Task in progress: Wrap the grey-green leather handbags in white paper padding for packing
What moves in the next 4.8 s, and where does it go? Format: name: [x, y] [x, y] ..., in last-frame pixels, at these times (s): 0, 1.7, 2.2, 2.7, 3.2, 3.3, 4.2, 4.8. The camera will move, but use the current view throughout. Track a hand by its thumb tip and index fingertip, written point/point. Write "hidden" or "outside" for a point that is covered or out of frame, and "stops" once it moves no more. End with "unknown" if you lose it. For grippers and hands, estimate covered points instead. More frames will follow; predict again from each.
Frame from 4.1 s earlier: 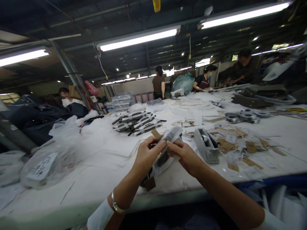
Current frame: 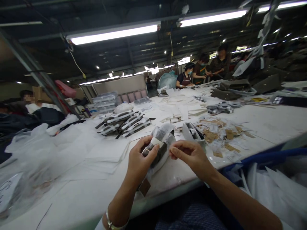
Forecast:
wrapped grey-green strap bundle: [156, 153] [156, 151] [155, 153] [158, 159] [154, 152] [153, 152] [147, 123] [144, 110]
left hand: [158, 145]/[154, 139] [160, 154]/[155, 144] [159, 158]/[154, 144] unknown
right hand: [172, 151]/[170, 152] [163, 148]/[162, 139] [158, 147]/[159, 137] [158, 144]/[159, 138] [165, 150]/[170, 135] [167, 152]/[171, 138] [172, 172]/[168, 171] [173, 168]/[169, 164]

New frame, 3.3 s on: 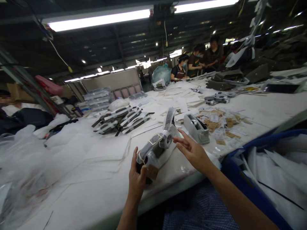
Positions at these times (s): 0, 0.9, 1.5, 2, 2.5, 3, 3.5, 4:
wrapped grey-green strap bundle: [156, 146] [147, 118] [143, 105] stops
right hand: [177, 144]/[179, 129] [180, 163]/[176, 163] [182, 159]/[177, 156] unknown

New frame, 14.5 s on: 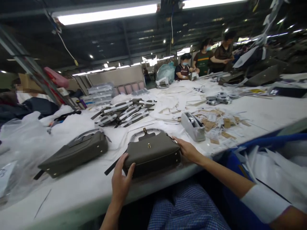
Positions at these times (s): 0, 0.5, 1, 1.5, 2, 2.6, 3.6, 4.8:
grey-green leather handbag with open flap: [151, 153] [151, 155] [153, 158] [151, 164] [154, 163] [154, 150] [153, 143] [153, 144]
left hand: [133, 166]/[127, 157] [131, 168]/[128, 161] [126, 170]/[128, 162] [145, 137]/[145, 134] [147, 136]/[145, 137] [148, 124]/[148, 124] [149, 161]/[153, 154] [150, 151]/[151, 151]
right hand: [178, 145]/[171, 138] [189, 142]/[182, 142] [175, 150]/[171, 143] [154, 163]/[149, 156] [156, 162]/[152, 156] [155, 155]/[149, 150] [153, 157]/[152, 154] [157, 155]/[151, 149]

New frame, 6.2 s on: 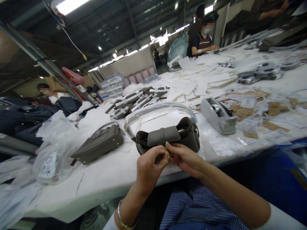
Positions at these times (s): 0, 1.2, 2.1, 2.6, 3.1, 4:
grey-green leather handbag with open flap: [167, 141] [163, 144] [165, 147] [165, 146] [165, 146] [167, 145]
left hand: [165, 154]/[167, 156] [149, 184]/[152, 186] [161, 160]/[163, 163] [165, 195]/[165, 197] [163, 200]/[170, 193] [135, 161]/[135, 155]
right hand: [166, 144]/[162, 149] [163, 142]/[157, 147] [161, 151]/[165, 158] [168, 139]/[163, 143] [167, 142]/[162, 146] [190, 142]/[195, 123]

